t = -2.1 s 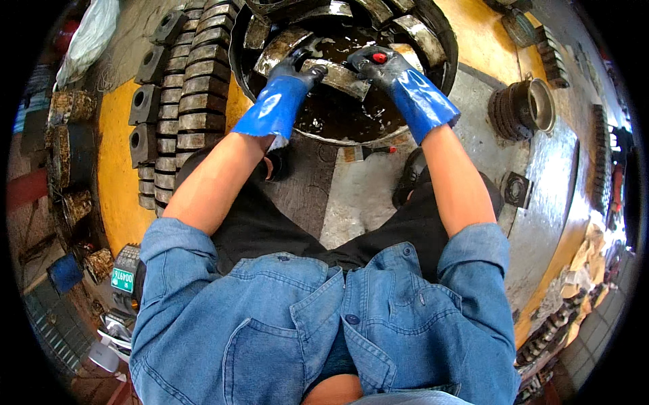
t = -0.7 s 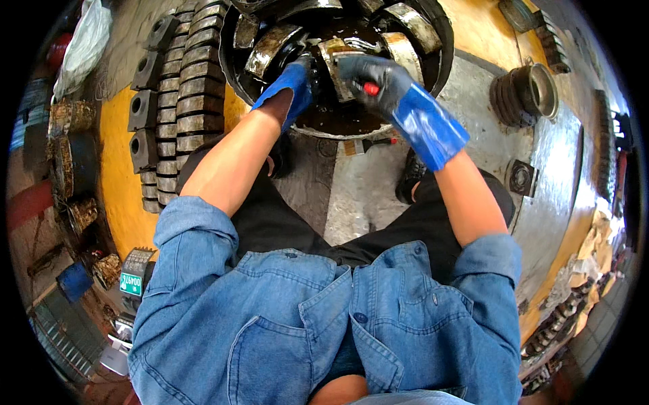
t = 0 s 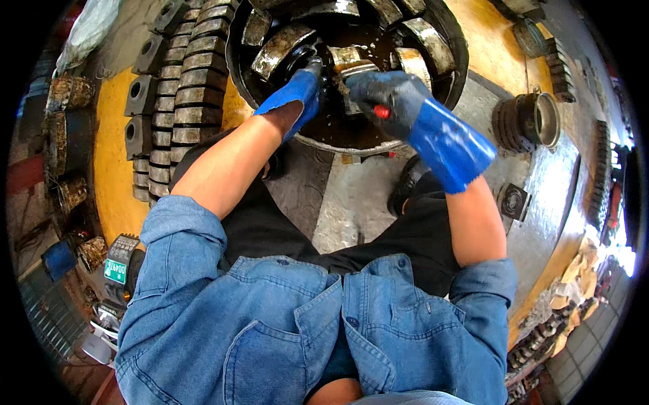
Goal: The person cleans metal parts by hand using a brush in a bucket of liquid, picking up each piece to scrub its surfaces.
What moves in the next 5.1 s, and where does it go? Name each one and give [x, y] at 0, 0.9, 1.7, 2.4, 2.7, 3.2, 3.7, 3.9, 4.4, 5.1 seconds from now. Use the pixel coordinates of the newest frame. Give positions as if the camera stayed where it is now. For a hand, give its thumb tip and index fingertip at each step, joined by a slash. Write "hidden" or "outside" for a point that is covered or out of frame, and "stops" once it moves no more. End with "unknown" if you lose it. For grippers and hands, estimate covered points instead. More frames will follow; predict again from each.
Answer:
paintbrush with red-tipped handle: [367, 89] [418, 80] [364, 91] [344, 91] [341, 87] [340, 97] [337, 89] [326, 103] [320, 89] [386, 85]
square metal bearing housing block: [350, 73] [368, 95] [317, 83] [322, 82] [323, 80] [334, 74] [317, 73] [312, 72] [311, 74] [314, 59]
left hand: [316, 61]/[331, 70] [349, 66]/[369, 74] [314, 58]/[328, 70] [309, 64]/[318, 75] [318, 67]/[324, 75] [347, 71]/[339, 75] [323, 73]/[308, 82] [319, 72]/[297, 82] [310, 82]/[297, 87] [291, 85]/[295, 78]
right hand: [365, 106]/[354, 91] [408, 87]/[401, 83] [347, 95]/[341, 89] [343, 119]/[331, 110] [335, 97]/[328, 89] [340, 114]/[332, 103] [331, 106]/[333, 99] [336, 122]/[325, 110] [323, 106]/[317, 94] [371, 81]/[355, 82]

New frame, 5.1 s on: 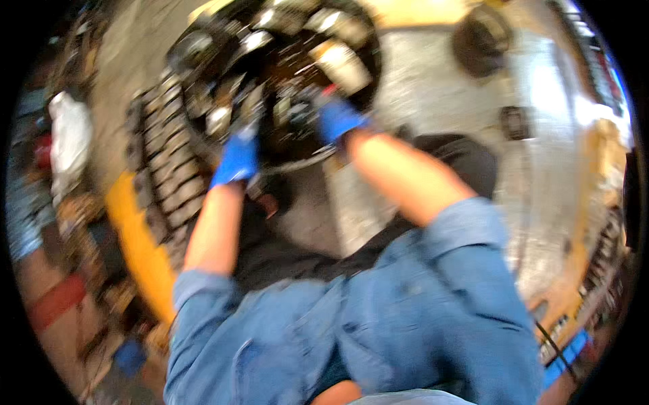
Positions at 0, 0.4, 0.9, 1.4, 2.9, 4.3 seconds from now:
paintbrush with red-tipped handle: [318, 97] [301, 115] [319, 110] [303, 103] [278, 123] [294, 99]
square metal bearing housing block: [253, 107] [248, 122] [267, 113] [258, 117] [252, 117] [249, 119]
left hand: [246, 138]/[248, 130] [250, 126]/[260, 119] [271, 125]/[266, 118] [265, 121]/[264, 118] [259, 120]/[270, 119] [258, 134]/[258, 120]
right hand: [304, 101]/[293, 109] [287, 108]/[281, 113] [294, 125]/[293, 122] [288, 100]/[284, 106] [277, 131]/[274, 125] [285, 104]/[279, 112]

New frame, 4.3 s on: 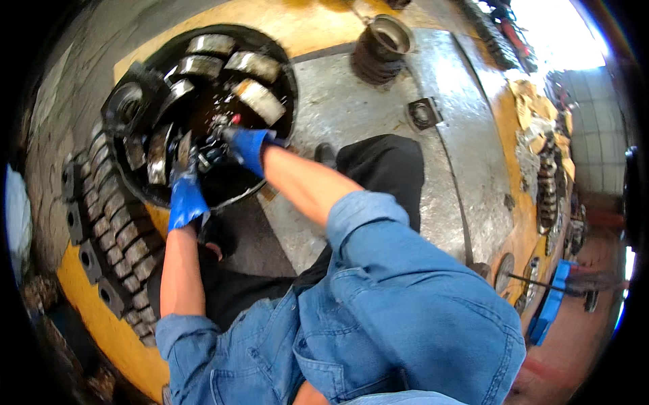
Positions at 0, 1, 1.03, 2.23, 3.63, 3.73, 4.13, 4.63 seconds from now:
paintbrush with red-tipped handle: [227, 127] [212, 146] [214, 142] [235, 158] [217, 143] [222, 150] [226, 136] [234, 132]
square metal bearing housing block: [187, 153] [194, 147] [195, 146] [192, 148] [195, 148] stops
left hand: [197, 167]/[195, 153] [206, 153]/[193, 149] [207, 150]/[193, 148] [201, 149]/[193, 148] [202, 160]/[195, 149] [204, 159]/[199, 147] [203, 160]/[198, 157] [215, 163]/[210, 150]
right hand: [219, 132]/[214, 141] [213, 154]/[212, 149] [213, 153]/[213, 147] [237, 158]/[226, 161] [215, 159]/[217, 152] [224, 160]/[218, 153] [220, 150]/[218, 142] [228, 142]/[227, 140]

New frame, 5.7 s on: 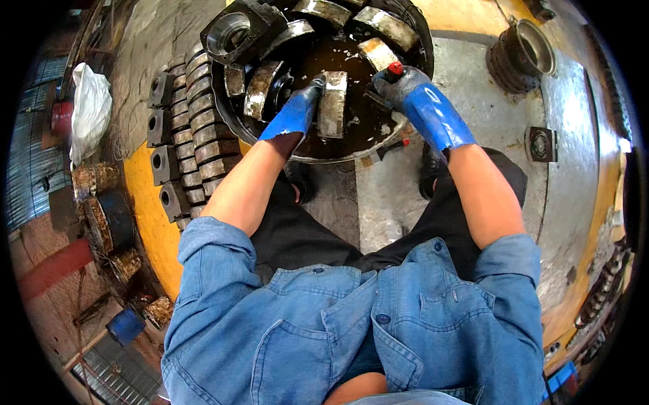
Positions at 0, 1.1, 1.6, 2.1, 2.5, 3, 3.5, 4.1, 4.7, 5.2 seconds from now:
paintbrush with red-tipped handle: [385, 84] [374, 82] [353, 95] [330, 101] [306, 114] [257, 99] [255, 70] [255, 104] stops
square metal bearing housing block: [333, 103] [250, 85] [235, 87] hidden hidden hidden hidden hidden hidden hidden
left hand: [320, 83]/[334, 90] [200, 43]/[231, 41] [180, 63]/[208, 57] unknown
right hand: [377, 83]/[384, 81] [371, 82]/[372, 80] [348, 101]/[347, 96] [333, 107]/[322, 94] [314, 124]/[297, 113] [257, 98]/[243, 92] [252, 92]/[245, 82] [252, 113]/[238, 102] [260, 116]/[238, 108] [266, 111]/[247, 105]

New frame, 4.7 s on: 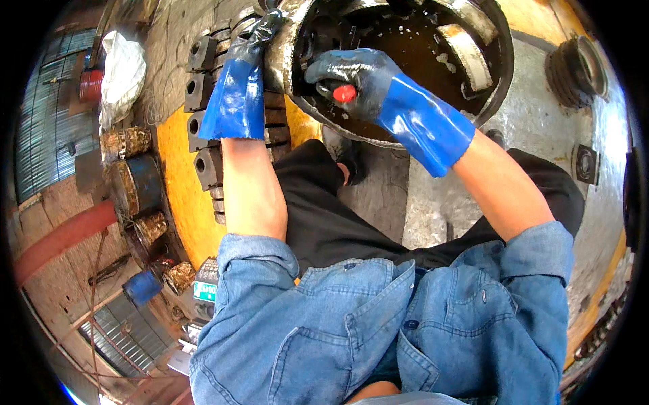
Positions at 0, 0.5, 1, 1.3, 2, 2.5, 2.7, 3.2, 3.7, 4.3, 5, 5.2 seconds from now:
paintbrush with red-tipped handle: [327, 83] [326, 79] [359, 26] [364, 23] [405, 34] [427, 94] [419, 104] [401, 115] stops
right hand: [332, 88]/[308, 75] [338, 83]/[317, 74] [354, 17]/[344, 10] [368, 7]/[350, 6] [410, 34]/[403, 21] [422, 104]/[421, 86] [419, 107]/[414, 93] [406, 120]/[400, 106] [408, 130]/[395, 107] stops

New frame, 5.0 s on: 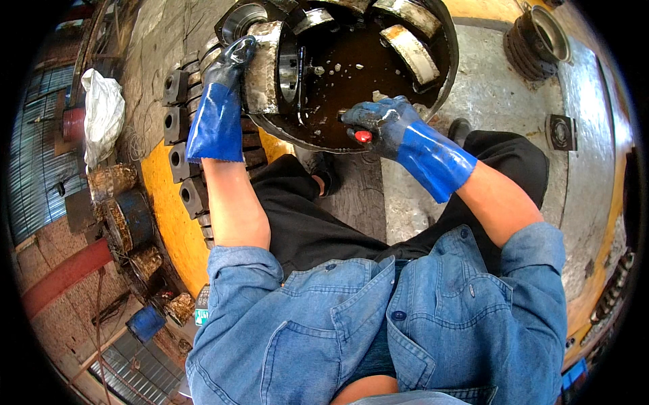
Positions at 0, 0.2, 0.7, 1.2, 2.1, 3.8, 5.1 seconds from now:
paintbrush with red-tipped handle: [352, 125] [352, 125] [351, 126] [350, 125] [351, 124] hidden [351, 109]
square metal bearing housing block: hidden hidden hidden hidden hidden [614, 126] [616, 174]
right hand: [363, 134]/[346, 118] [361, 133]/[345, 117] [361, 133]/[347, 118] [357, 131]/[348, 118] [365, 135]/[347, 114] [389, 120]/[385, 103] [359, 111]/[363, 110]

